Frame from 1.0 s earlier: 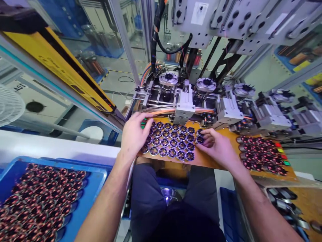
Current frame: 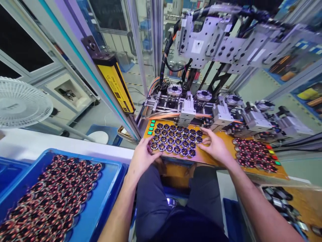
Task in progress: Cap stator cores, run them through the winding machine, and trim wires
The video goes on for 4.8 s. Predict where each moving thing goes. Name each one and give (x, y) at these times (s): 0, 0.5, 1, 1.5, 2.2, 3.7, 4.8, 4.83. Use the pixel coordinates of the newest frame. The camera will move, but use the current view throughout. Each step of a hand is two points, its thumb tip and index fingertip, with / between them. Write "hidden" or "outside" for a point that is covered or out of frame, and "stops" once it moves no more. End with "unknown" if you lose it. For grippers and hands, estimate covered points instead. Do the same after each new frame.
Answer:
copper-wound stator: hidden hidden hidden (236, 159) (229, 172) (222, 236) (219, 232) (220, 231)
left hand: (160, 152)/(155, 136) (163, 118)/(159, 100) (172, 97)/(178, 84) (238, 164)/(240, 159) (242, 178)/(227, 162) outside/(222, 231) outside/(223, 227) outside/(223, 227)
right hand: (199, 144)/(199, 129) (212, 122)/(209, 109) (231, 99)/(232, 89) (296, 128)/(292, 117) (285, 169)/(273, 159) (251, 211)/(253, 208) (225, 227)/(227, 230) (226, 227)/(227, 230)

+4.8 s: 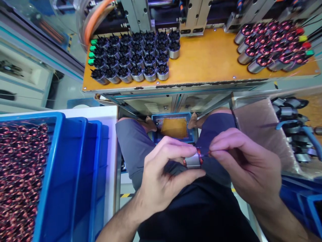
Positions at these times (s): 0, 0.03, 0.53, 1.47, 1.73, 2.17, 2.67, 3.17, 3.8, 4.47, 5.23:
copper-wound stator: (193, 159) (194, 157) (205, 155) (197, 157) (198, 114) (192, 52) (196, 52) stops
copper-wound stator: (259, 65) (259, 65) (259, 65) (259, 65) (259, 65) (259, 65) (253, 62) (257, 113) (194, 154) (191, 155) (219, 153)
left hand: (205, 174)/(198, 151) (207, 174)/(198, 151) (203, 167)/(207, 138) (210, 168)/(206, 161) (202, 123)/(205, 117) (197, 54)/(191, 51) (251, 67)/(252, 61) (253, 121)/(283, 99) (208, 165)/(191, 147) (201, 164)/(192, 143) (213, 160)/(226, 138)
right hand: (205, 150)/(205, 153) (205, 150)/(206, 154) (206, 149)/(206, 154) (217, 160)/(229, 179) (243, 141)/(238, 142) unknown

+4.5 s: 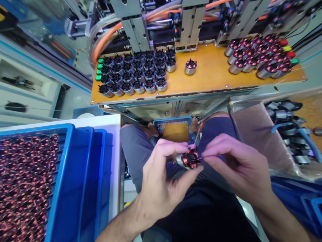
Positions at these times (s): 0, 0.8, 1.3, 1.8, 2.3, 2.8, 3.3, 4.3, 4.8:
copper-wound stator: (188, 160) (213, 158) (194, 162) (191, 165) (195, 160) (191, 78) (191, 71) stops
copper-wound stator: (236, 67) (236, 67) (236, 67) (236, 67) (236, 67) (236, 67) (236, 67) (209, 143) (189, 163)
left hand: (198, 168)/(188, 149) (208, 164)/(217, 144) (207, 179)/(202, 151) (201, 166)/(197, 161) (207, 174)/(199, 160) (193, 87)/(190, 83) (217, 67)/(216, 62) (214, 153)/(219, 131) (205, 170)/(188, 158)
right hand: (199, 156)/(201, 158) (214, 151)/(210, 161) (231, 146)/(232, 156) (216, 156)/(215, 157) (214, 159)/(219, 173) (213, 148)/(212, 156) (203, 146)/(204, 153) (216, 134)/(219, 138) (198, 158)/(198, 160)

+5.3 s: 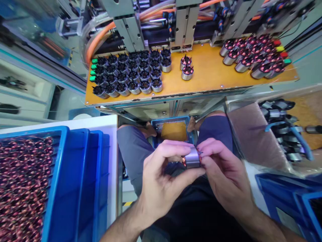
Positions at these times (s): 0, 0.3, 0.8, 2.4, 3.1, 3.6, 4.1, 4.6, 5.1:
copper-wound stator: (192, 158) (200, 155) (189, 162) (186, 80) stops
copper-wound stator: (243, 65) (243, 65) (243, 65) (243, 61) (231, 127) (195, 161) (195, 159) (211, 152) (200, 165)
left hand: (200, 174)/(189, 151) (192, 160)/(200, 139) (197, 164)/(193, 157) (238, 67)/(241, 61) (231, 136)/(248, 113) (205, 175)/(207, 151) (203, 170)/(192, 146) (214, 167)/(215, 139) (212, 173)/(212, 162)
right hand: (203, 153)/(200, 158) (204, 148)/(200, 156) (217, 152)/(217, 154) (196, 160)/(191, 152) (238, 130)/(241, 123) (216, 137)/(212, 140) (201, 156)/(203, 157) (215, 146)/(209, 153) (248, 147)/(244, 148)

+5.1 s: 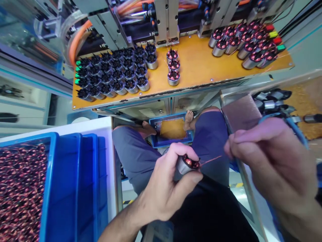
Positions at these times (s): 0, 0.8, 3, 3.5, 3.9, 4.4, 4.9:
copper-wound stator: (188, 165) (197, 150) (183, 57) stops
copper-wound stator: (219, 48) (219, 48) (239, 53) (189, 143) (178, 157) (181, 150) (173, 156)
left hand: (200, 172)/(198, 162) (204, 162)/(200, 150) (235, 65)/(244, 50) (197, 157)/(197, 134) (192, 168)/(173, 143) (188, 163)/(180, 139) (188, 164)/(181, 149)
right hand: (234, 145)/(230, 146) (214, 165)/(222, 171) (224, 133)/(219, 142) (208, 119)/(211, 121) (185, 154)/(186, 155) (188, 142)/(187, 149) unknown

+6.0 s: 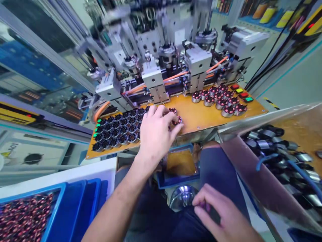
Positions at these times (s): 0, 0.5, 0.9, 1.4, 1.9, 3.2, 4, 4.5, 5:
copper-wound stator: (196, 97) (198, 95) (198, 97) (195, 204) (175, 224) (183, 216) (174, 228) (179, 222) (180, 231)
left hand: (181, 125)/(175, 125) (198, 99)/(194, 96) (196, 100)/(196, 100) (204, 213)/(204, 195) (184, 238)/(180, 214) (189, 237)/(183, 200) outside/(164, 218) outside/(172, 210) outside/(172, 214)

